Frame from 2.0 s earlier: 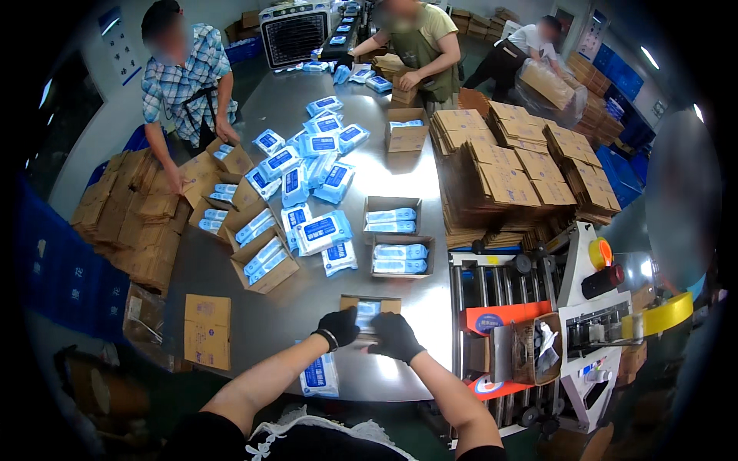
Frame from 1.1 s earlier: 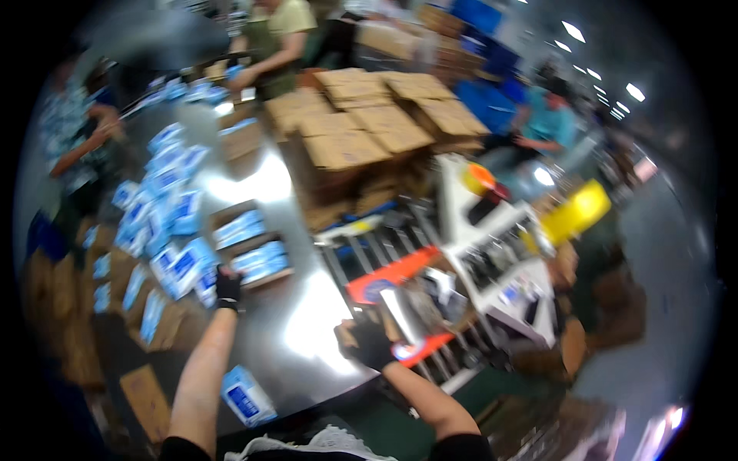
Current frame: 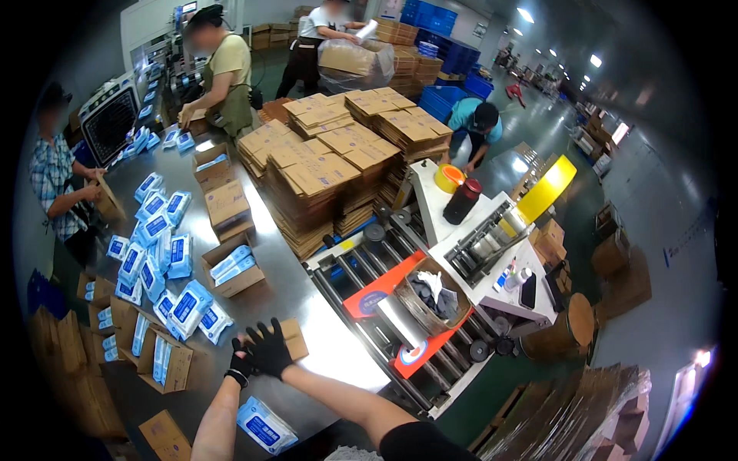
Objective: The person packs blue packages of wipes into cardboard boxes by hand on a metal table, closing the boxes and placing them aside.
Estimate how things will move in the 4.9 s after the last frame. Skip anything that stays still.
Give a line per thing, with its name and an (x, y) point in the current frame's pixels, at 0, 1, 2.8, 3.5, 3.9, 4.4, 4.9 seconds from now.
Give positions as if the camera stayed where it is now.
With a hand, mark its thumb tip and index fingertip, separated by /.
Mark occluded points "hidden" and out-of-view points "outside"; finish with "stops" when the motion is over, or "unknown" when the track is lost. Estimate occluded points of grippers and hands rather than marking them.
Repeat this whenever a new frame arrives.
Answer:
small cardboard box of wipes: (234, 267) (235, 267) (366, 338) hidden hidden hidden hidden
small cardboard box of wipes: (228, 207) (228, 207) (228, 207) (228, 207) (235, 205) (293, 346) (299, 379)
left hand: (256, 346)/(256, 340) (202, 262)/(196, 264) (231, 271)/(215, 263) (267, 387)/(251, 358) (273, 400)/(263, 365) (293, 347)/(279, 334) (285, 384)/(276, 386)
right hand: (247, 354)/(245, 337) (310, 361)/(307, 340) (349, 355)/(347, 339) (290, 290)/(282, 294) (260, 210)/(262, 210) (334, 349)/(335, 345) (326, 354)/(338, 354)

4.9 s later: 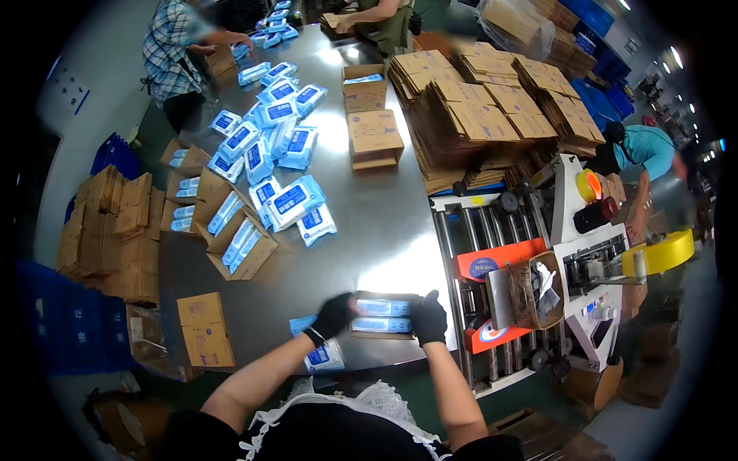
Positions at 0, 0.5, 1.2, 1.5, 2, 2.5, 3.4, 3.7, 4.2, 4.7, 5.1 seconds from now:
small cardboard box of wipes: (383, 315) (380, 307) (457, 309) hidden hidden hidden hidden hidden hidden hidden hidden
small cardboard box of wipes: (242, 249) (242, 249) (242, 249) (242, 249) (268, 261) (354, 339) (396, 334) (396, 329) (447, 318) (469, 304) hidden
small cardboard box of wipes: (223, 214) (223, 214) (223, 214) (223, 214) (232, 234) (302, 296) (356, 283) (356, 283) (347, 275) (364, 314) (363, 299)
small cardboard box of wipes: (183, 219) (183, 219) (183, 219) (183, 219) (180, 220) (237, 242) (286, 285) stops
small cardboard box of wipes: (188, 188) (188, 188) (188, 188) (188, 188) (178, 191) (227, 204) (252, 251) stops
blue pack of wipes: (319, 348) (319, 348) (311, 343) (240, 327) (230, 314) stops
left hand: (363, 313)/(351, 312) (364, 321)/(347, 298) (334, 362)/(335, 343) (270, 324)/(261, 313) (186, 213)/(183, 195) (252, 220)/(253, 221) (402, 356)/(389, 342) (384, 342)/(361, 324) (374, 295)/(364, 285) (361, 338)/(357, 336) (363, 332)/(363, 314)
right hand: (416, 299)/(426, 303) (375, 317)/(380, 308) (414, 304)/(428, 284) (282, 317)/(280, 293) (251, 245)/(254, 244) (341, 314)/(343, 311) (411, 328)/(416, 330) (427, 302)/(438, 290) (441, 330)/(447, 309) (473, 311)/(476, 294) (363, 328)/(367, 309)

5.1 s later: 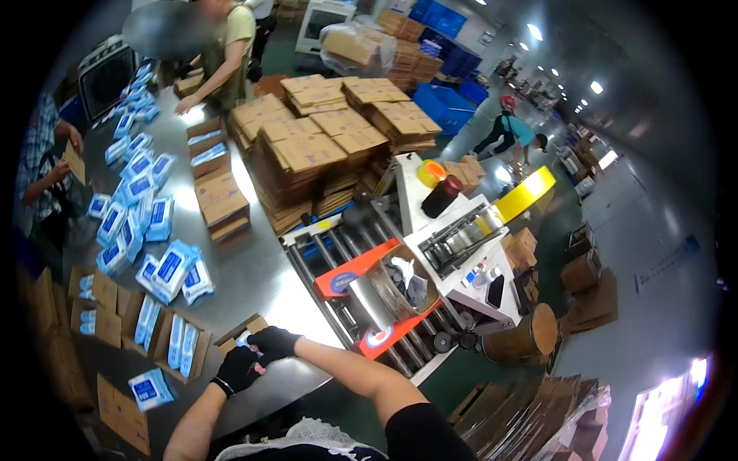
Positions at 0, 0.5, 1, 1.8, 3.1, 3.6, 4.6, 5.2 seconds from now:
small cardboard box of wipes: (244, 340) (283, 339) (342, 321) hidden hidden hidden hidden hidden
small cardboard box of wipes: (182, 347) (182, 347) (201, 354) (237, 342) (277, 352) (270, 354) (266, 355) (311, 334)
left hand: (263, 373)/(257, 358) (280, 373)/(284, 364) (216, 378)/(215, 379) (221, 351)/(222, 340) (292, 360)/(286, 335) (289, 364)/(282, 340) (292, 366)/(285, 337) (176, 334)/(156, 320)
right hand: (260, 369)/(259, 351) (256, 360)/(260, 338) (271, 346)/(276, 321) (202, 362)/(202, 343) (348, 320)/(352, 310) (367, 302)/(358, 294) (369, 315)/(369, 310) (286, 344)/(290, 327)

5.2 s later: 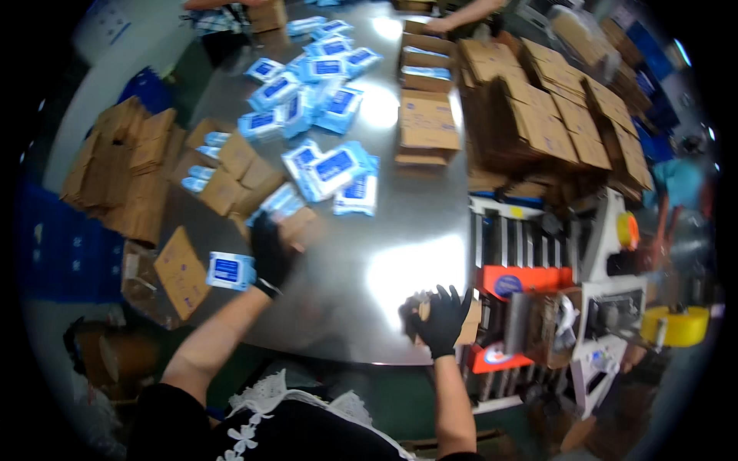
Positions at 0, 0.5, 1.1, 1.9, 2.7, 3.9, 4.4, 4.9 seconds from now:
small cardboard box of wipes: (450, 319) (493, 323) hidden hidden hidden hidden hidden hidden
small cardboard box of wipes: (280, 217) (349, 287) (364, 279) hidden hidden hidden hidden hidden
blue pack of wipes: (231, 271) (231, 271) (231, 271) (227, 273) (234, 249) (262, 216) stops
printed brown cardboard carton: (182, 272) (182, 272) (182, 272) (182, 272) (193, 270) (262, 285) (249, 289) (265, 274)
printed brown cardboard carton: hidden hidden hidden hidden hidden (282, 285) (231, 259) (231, 259)
left hand: (299, 244)/(282, 220) (344, 320)/(337, 314) (353, 288)/(333, 255) (218, 273)/(210, 265) (197, 287)/(181, 294) (269, 306)/(262, 264) (244, 272)/(240, 249) (278, 294)/(255, 250)
right hand: (414, 311)/(429, 297) (388, 306)/(397, 298) (369, 295)/(378, 287) (479, 311)/(484, 294) (244, 266)/(244, 237) (280, 293)/(286, 271) (284, 294)/(276, 275) (297, 247)/(302, 246)

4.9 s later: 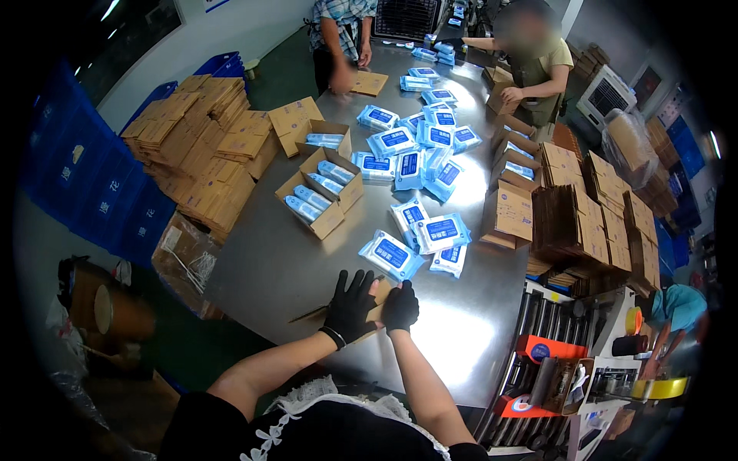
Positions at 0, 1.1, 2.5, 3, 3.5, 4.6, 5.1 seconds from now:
blue pack of wipes: (441, 232) (441, 232) (456, 251) (410, 344) hidden hidden hidden
printed brown cardboard carton: (375, 304) (376, 325) (405, 314) (424, 349) (428, 368) hidden hidden
printed brown cardboard carton: (309, 315) (309, 315) (309, 315) (309, 315) (309, 315) (331, 287) (366, 325)
left hand: (381, 324)/(376, 282) (329, 315)/(342, 316) (382, 315)/(378, 309) (399, 337)/(397, 334) (411, 362)/(408, 357) (316, 287)/(303, 263) (378, 336)/(384, 325)
right hand: (400, 287)/(402, 288) (358, 318)/(365, 324) (451, 280)/(450, 270) (422, 365)/(423, 349) (419, 386)/(429, 375) (391, 352)/(402, 339) (373, 337)/(380, 322)

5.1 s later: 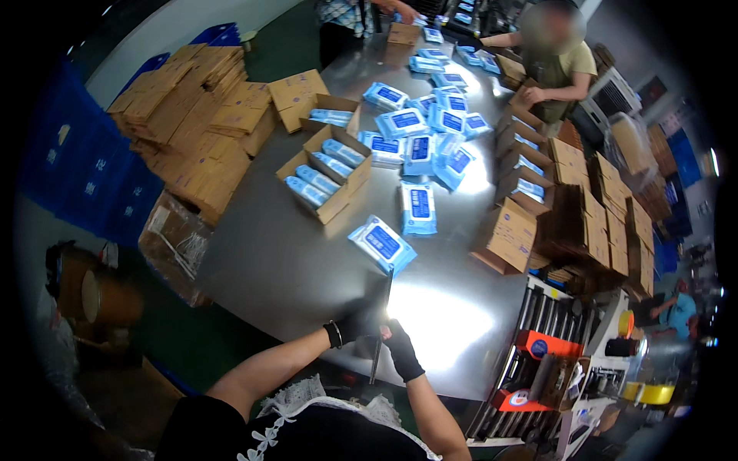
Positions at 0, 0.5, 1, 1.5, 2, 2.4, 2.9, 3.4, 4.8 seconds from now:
blue pack of wipes: (382, 244) (382, 244) (382, 244) (382, 244) (369, 251) (411, 212) (377, 307) (405, 336) hidden
blue pack of wipes: (419, 207) (419, 207) (419, 207) (419, 207) (419, 207) (414, 200) (381, 297) (420, 336) hidden
printed brown cardboard carton: (381, 326) (400, 316) (399, 310) (359, 317) (356, 327) (359, 330) (372, 329) (397, 332) (399, 338)
left hand: (386, 332)/(392, 320) (372, 306)/(374, 296) (401, 331)/(402, 309) (331, 315)/(333, 313) (333, 318)/(327, 312) (333, 322)/(330, 316) (363, 310)/(362, 302) (377, 319)/(377, 311) (377, 334)/(378, 321)
right hand: (379, 332)/(384, 316) (433, 322)/(440, 306) (438, 295)/(429, 295) (324, 340)/(330, 330) (368, 261)/(384, 242) (408, 212)/(412, 211) (387, 322)/(392, 298) (381, 355)/(383, 330) (373, 336)/(388, 312)

